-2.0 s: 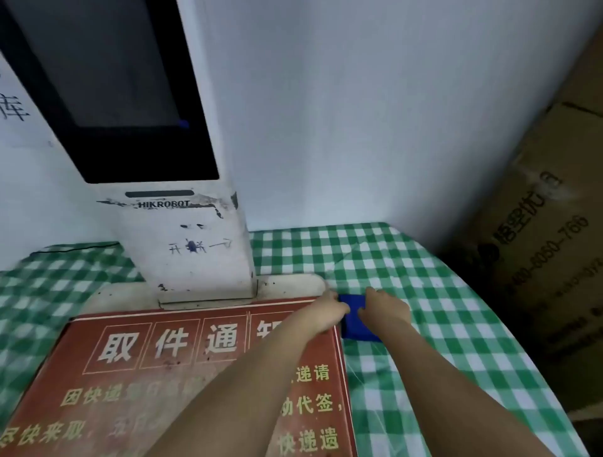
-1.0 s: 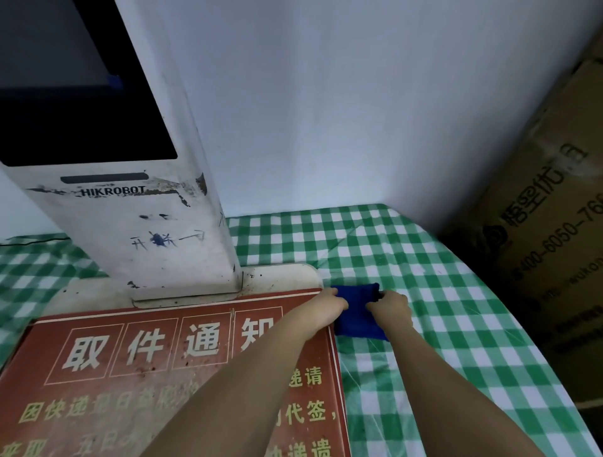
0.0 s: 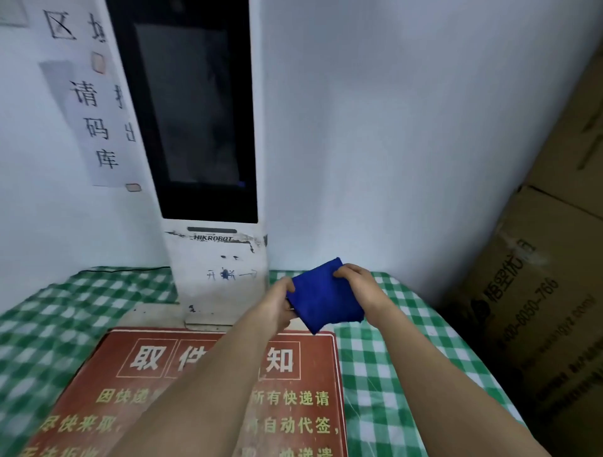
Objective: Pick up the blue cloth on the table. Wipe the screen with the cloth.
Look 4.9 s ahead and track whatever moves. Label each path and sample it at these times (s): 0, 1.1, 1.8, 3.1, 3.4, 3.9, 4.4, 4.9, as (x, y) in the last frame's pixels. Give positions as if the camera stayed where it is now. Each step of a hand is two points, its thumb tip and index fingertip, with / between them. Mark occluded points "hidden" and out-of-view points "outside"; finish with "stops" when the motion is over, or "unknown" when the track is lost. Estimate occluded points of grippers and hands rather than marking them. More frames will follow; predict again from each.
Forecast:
blue cloth: (325, 296) (108, 262) (99, 225) outside outside outside (99, 9) (103, 23)
left hand: (295, 293)/(304, 290) (95, 239)/(115, 237) (69, 187)/(106, 191) (115, 70)/(99, 35) (107, 69)/(107, 40) (100, 69)/(93, 39) (103, 74)/(105, 46) (103, 77)/(104, 45)
right hand: (335, 273)/(330, 277) (109, 230)/(114, 228) (84, 196)/(99, 196) outside (124, 6)/outside (154, 32)/outside (144, 62)/(115, 16) (144, 50)/(120, 20)

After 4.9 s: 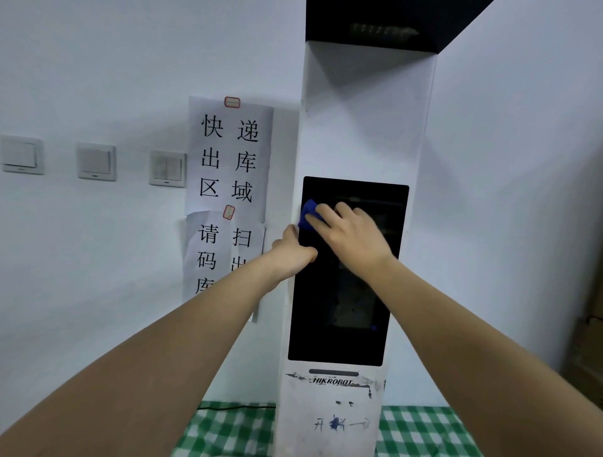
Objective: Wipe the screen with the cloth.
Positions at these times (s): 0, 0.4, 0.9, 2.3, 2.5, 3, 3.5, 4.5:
blue cloth: (309, 214) (319, 207) (322, 199) (302, 194) (306, 182) (307, 209) (332, 198) (367, 186)
left hand: (311, 253)/(298, 224) (312, 252)/(290, 221) (315, 251)/(291, 220) (314, 250)/(299, 224) (316, 250)/(299, 224) (317, 253)/(294, 221) (322, 250)/(291, 217) (331, 254)/(295, 226)
right hand: (339, 233)/(319, 211) (352, 240)/(330, 207) (356, 230)/(338, 200) (327, 208)/(311, 187) (323, 212)/(315, 190) (335, 235)/(315, 206) (367, 227)/(349, 198) (385, 229)/(375, 195)

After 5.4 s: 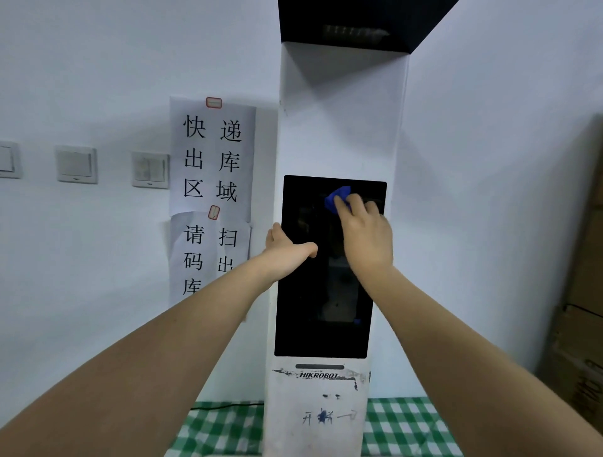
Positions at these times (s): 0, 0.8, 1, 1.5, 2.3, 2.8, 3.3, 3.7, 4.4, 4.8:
blue cloth: (337, 198) (348, 201) (346, 205) (368, 194) (372, 216) (378, 212) (354, 197) (329, 192) (294, 207) (298, 207)
left hand: (312, 252)/(278, 224) (312, 250)/(277, 223) (313, 250)/(278, 223) (311, 253)/(277, 225) (310, 254)/(277, 224) (310, 255)/(277, 224) (299, 270)/(274, 225) (295, 266)/(274, 225) (288, 269)/(269, 252) (282, 274)/(262, 257)
right hand: (359, 240)/(347, 204) (370, 243)/(355, 208) (381, 245)/(359, 211) (399, 236)/(380, 203) (404, 253)/(382, 221) (404, 247)/(386, 217) (374, 230)/(363, 199) (348, 225)/(338, 194) (322, 242)/(307, 210) (322, 242)/(307, 212)

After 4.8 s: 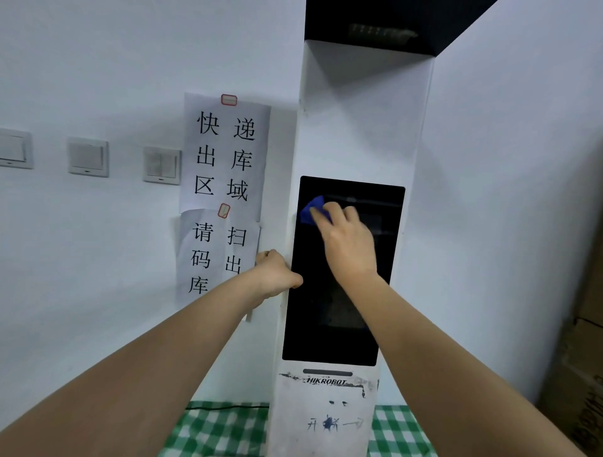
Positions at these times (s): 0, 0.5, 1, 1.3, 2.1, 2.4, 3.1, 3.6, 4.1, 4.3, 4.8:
blue cloth: (313, 209) (304, 227) (310, 244) (328, 220) (338, 225) (366, 203) (340, 240) (350, 238) (361, 243) (377, 220) (382, 238)
left hand: (295, 276)/(274, 259) (308, 279)/(281, 252) (314, 275)/(285, 243) (314, 275)/(284, 239) (321, 278)/(289, 240) (321, 277)/(288, 241) (322, 274)/(293, 257) (321, 266)/(285, 240) (334, 256)/(290, 232) (329, 264)/(290, 235) (334, 264)/(290, 236)
right hand: (336, 245)/(322, 214) (335, 264)/(316, 232) (341, 275)/(320, 243) (355, 259)/(338, 226) (365, 264)/(347, 229) (390, 244)/(373, 210) (374, 278)/(351, 243) (391, 276)/(363, 240) (399, 277)/(373, 244) (403, 266)/(384, 226) (412, 281)/(390, 244)

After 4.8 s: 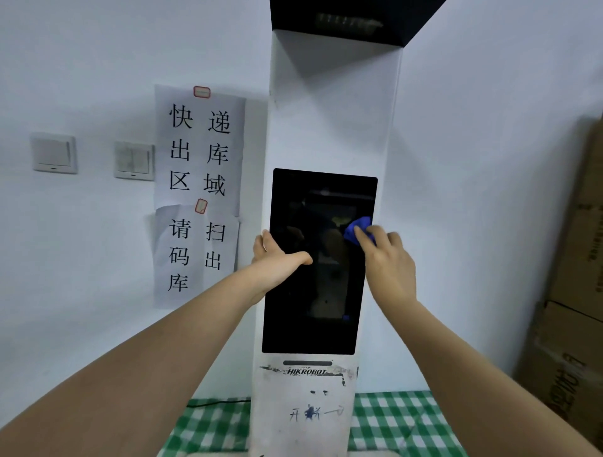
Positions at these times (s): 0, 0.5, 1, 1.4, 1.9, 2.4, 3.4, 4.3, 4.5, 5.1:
blue cloth: (357, 229) (354, 224) (348, 222) (350, 224) (353, 238) (362, 234) (374, 233) (355, 230) (315, 233) (276, 243)
left hand: (308, 255)/(266, 229) (308, 257)/(265, 228) (307, 257)/(265, 229) (308, 258)/(265, 229) (306, 258)/(265, 229) (303, 258)/(266, 229) (304, 261)/(266, 230) (294, 279)/(266, 238) (289, 281)/(264, 239) (280, 289)/(261, 255)
right hand: (387, 270)/(365, 234) (377, 265)/(361, 230) (380, 261)/(360, 228) (385, 266)/(361, 230) (385, 277)/(364, 241) (386, 268)/(370, 237) (386, 249)/(380, 227) (366, 262)/(359, 233) (328, 265)/(319, 234) (305, 272)/(287, 242)

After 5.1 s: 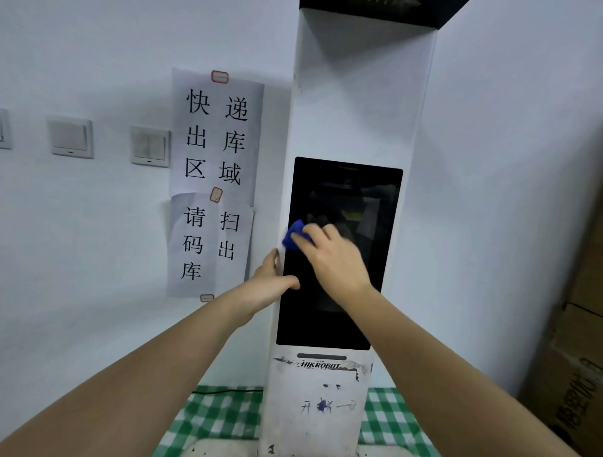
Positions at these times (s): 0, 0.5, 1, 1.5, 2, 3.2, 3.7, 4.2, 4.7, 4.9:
blue cloth: (294, 235) (291, 223) (279, 249) (304, 244) (333, 225) (357, 230) (363, 232) (367, 250) (374, 256) (387, 228)
left hand: (299, 282)/(278, 246) (297, 287)/(281, 265) (292, 294)/(283, 265) (297, 286)/(279, 251) (302, 285)/(278, 241) stops
right hand: (323, 265)/(306, 233) (318, 257)/(302, 225) (310, 279)/(292, 251) (339, 269)/(316, 239) (356, 259)/(340, 224) (385, 264)/(366, 231) (388, 273)/(370, 237) (399, 288)/(374, 254) (408, 292)/(384, 259) (416, 267)/(396, 232)

